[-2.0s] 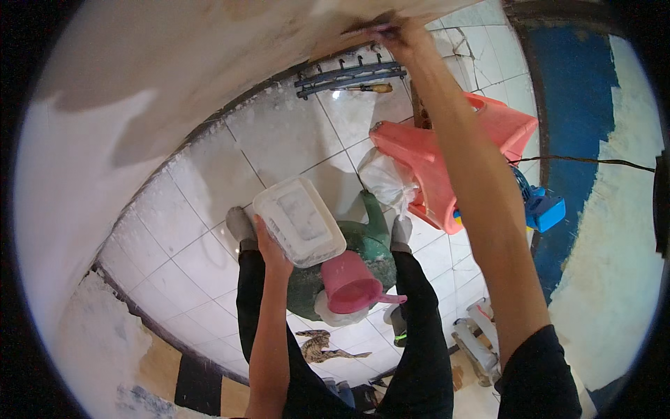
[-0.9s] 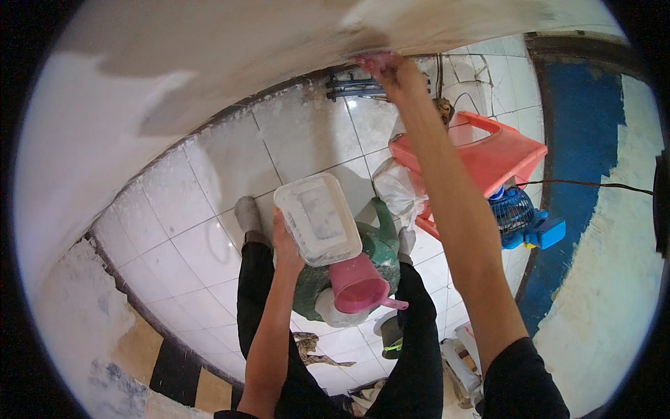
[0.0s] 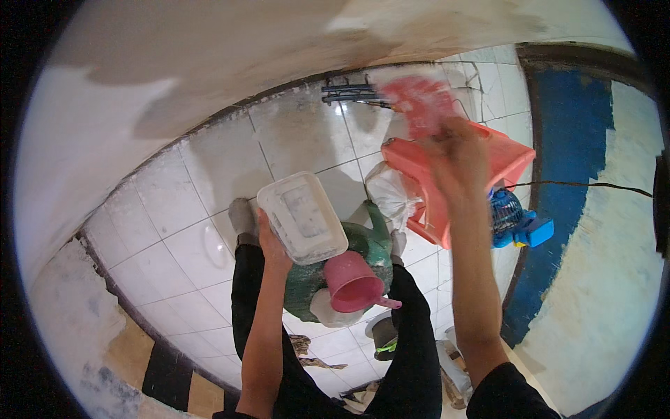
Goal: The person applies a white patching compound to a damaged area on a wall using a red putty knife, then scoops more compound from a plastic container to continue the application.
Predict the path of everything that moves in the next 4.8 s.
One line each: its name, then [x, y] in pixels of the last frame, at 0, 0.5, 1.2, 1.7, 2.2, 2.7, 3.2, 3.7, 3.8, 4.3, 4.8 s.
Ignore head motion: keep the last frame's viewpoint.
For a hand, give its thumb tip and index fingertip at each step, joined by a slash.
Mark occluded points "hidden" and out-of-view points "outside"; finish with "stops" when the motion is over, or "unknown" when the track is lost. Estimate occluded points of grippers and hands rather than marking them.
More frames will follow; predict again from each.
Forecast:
red plastic putty knife: [421, 102] [374, 53] [384, 106] [385, 57] [446, 115] [384, 215] [343, 218] [373, 218] [383, 216] [406, 75] [438, 74]
white plastic compound container: [303, 218] [308, 216] [300, 218] [306, 220] [326, 215] [336, 209] [343, 213] [343, 211] [336, 208] stops
left hand: [257, 210]/[278, 195] [263, 207]/[287, 194] [254, 209]/[278, 193] [261, 210]/[282, 198] [281, 202]/[303, 190] [293, 197]/[325, 186] [297, 201]/[322, 191] [299, 198]/[322, 189] [293, 197]/[317, 186] stops
right hand: [443, 109]/[437, 102] [383, 47]/[377, 38] [396, 105]/[388, 102] [398, 49]/[394, 46] [470, 134]/[460, 124] [410, 225]/[407, 210] [364, 226]/[363, 213] [393, 219]/[390, 212] [398, 212]/[394, 207] [419, 73]/[411, 66] [449, 80]/[440, 72]

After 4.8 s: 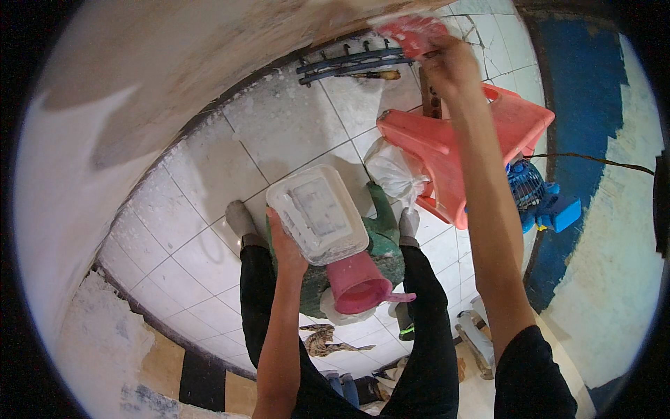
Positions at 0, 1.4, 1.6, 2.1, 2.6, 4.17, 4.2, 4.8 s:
red plastic putty knife: [411, 34] [365, 46] [338, 42] [438, 8] [396, 16] [362, 219] [358, 222] [332, 224]
white plastic compound container: [317, 215] [312, 219] [317, 217] [318, 221] [307, 217] [317, 219] [318, 221] [332, 217]
left hand: [264, 210]/[291, 190] [261, 214]/[285, 195] [263, 212]/[290, 192] [266, 215]/[294, 196] [255, 214]/[279, 194] [270, 212]/[298, 193] [271, 213]/[299, 194] [277, 214]/[309, 194]
right hand: [426, 37]/[414, 30] [384, 44]/[370, 36] [348, 30]/[337, 25] outside [410, 3]/outside [388, 225]/[390, 214] [381, 232]/[383, 223] [356, 233]/[355, 225]

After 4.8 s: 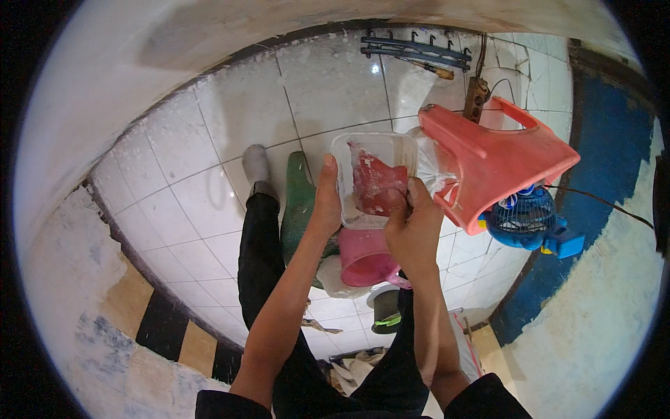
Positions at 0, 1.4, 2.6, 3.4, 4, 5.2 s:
red plastic putty knife: [377, 182] [371, 183] [490, 58] [513, 48] [563, 55] [521, 54]
white plastic compound container: [373, 178] [372, 179] [345, 175] [349, 174] stops
left hand: [321, 157]/[353, 149] [326, 160]/[352, 157] [300, 155]/[330, 146] [308, 152]/[326, 144] [311, 152]/[333, 145] [307, 150]/[331, 141]
right hand: [399, 197]/[400, 190] [384, 197]/[389, 186] [503, 66]/[498, 57] [529, 55]/[523, 44] [573, 54]/[563, 37] [530, 57]/[522, 47]

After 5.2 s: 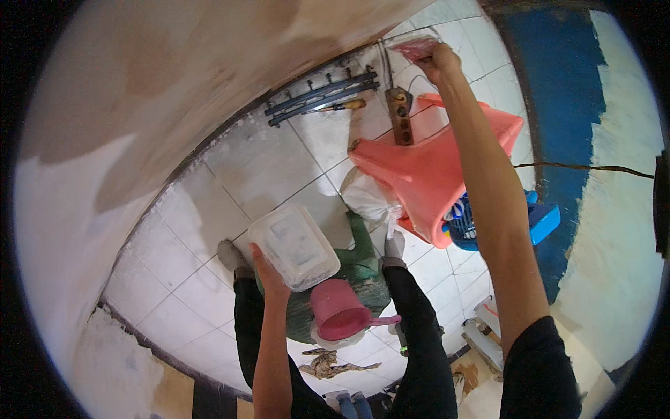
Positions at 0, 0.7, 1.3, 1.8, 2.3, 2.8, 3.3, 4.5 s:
red plastic putty knife: [414, 46] [441, 29] [397, 28] [487, 9] [370, 27] [505, 17] [399, 13] [494, 15]
right hand: [424, 44]/[413, 37] [461, 33]/[451, 22] [419, 24]/[402, 20] [507, 17]/[489, 4] [390, 21]/[375, 19] [530, 27]/[510, 15] [419, 10]/[408, 7] [527, 37]/[501, 16]

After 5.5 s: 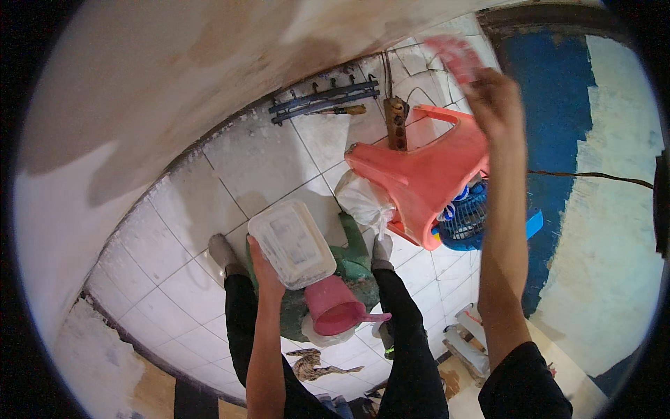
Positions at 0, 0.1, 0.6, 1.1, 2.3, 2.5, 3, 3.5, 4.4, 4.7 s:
red plastic putty knife: [455, 56] [405, 68] [473, 13] [451, 58] [492, 55] [450, 63] [401, 42] [421, 32] [398, 55] [448, 23]
right hand: [473, 68]/[461, 61] [417, 69]/[404, 60] [490, 15]/[469, 8] [465, 61]/[453, 52] [512, 63]/[504, 54] [450, 66]/[448, 64] [395, 48]/[394, 47] [439, 26]/[429, 25] [411, 48]/[403, 49] [470, 15]/[453, 14]

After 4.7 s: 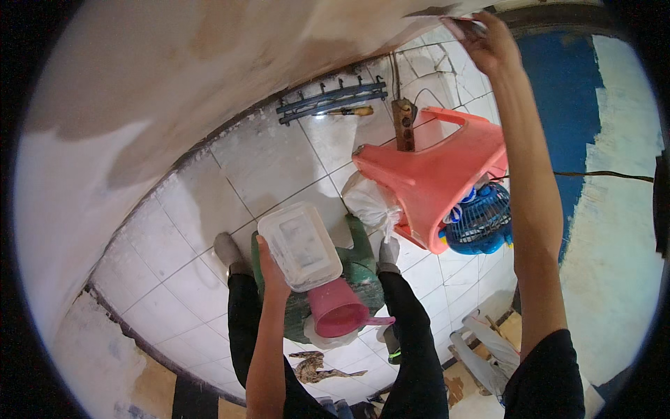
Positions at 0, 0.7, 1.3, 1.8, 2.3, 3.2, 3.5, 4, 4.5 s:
red plastic putty knife: [456, 21] [375, 65] [579, 26] [435, 31] [493, 49] [521, 53] [351, 83] outside [414, 89]
left hand: [257, 238]/[283, 224] [250, 236]/[279, 219] [253, 240]/[281, 223] [248, 243]/[272, 225] stops
right hand: [478, 13]/[462, 12] [383, 58]/[375, 56] [605, 43]/[574, 16] [444, 23]/[431, 22] [509, 73]/[499, 66] [559, 86]/[548, 72] [354, 77]/[347, 73] outside [445, 92]/[436, 87]

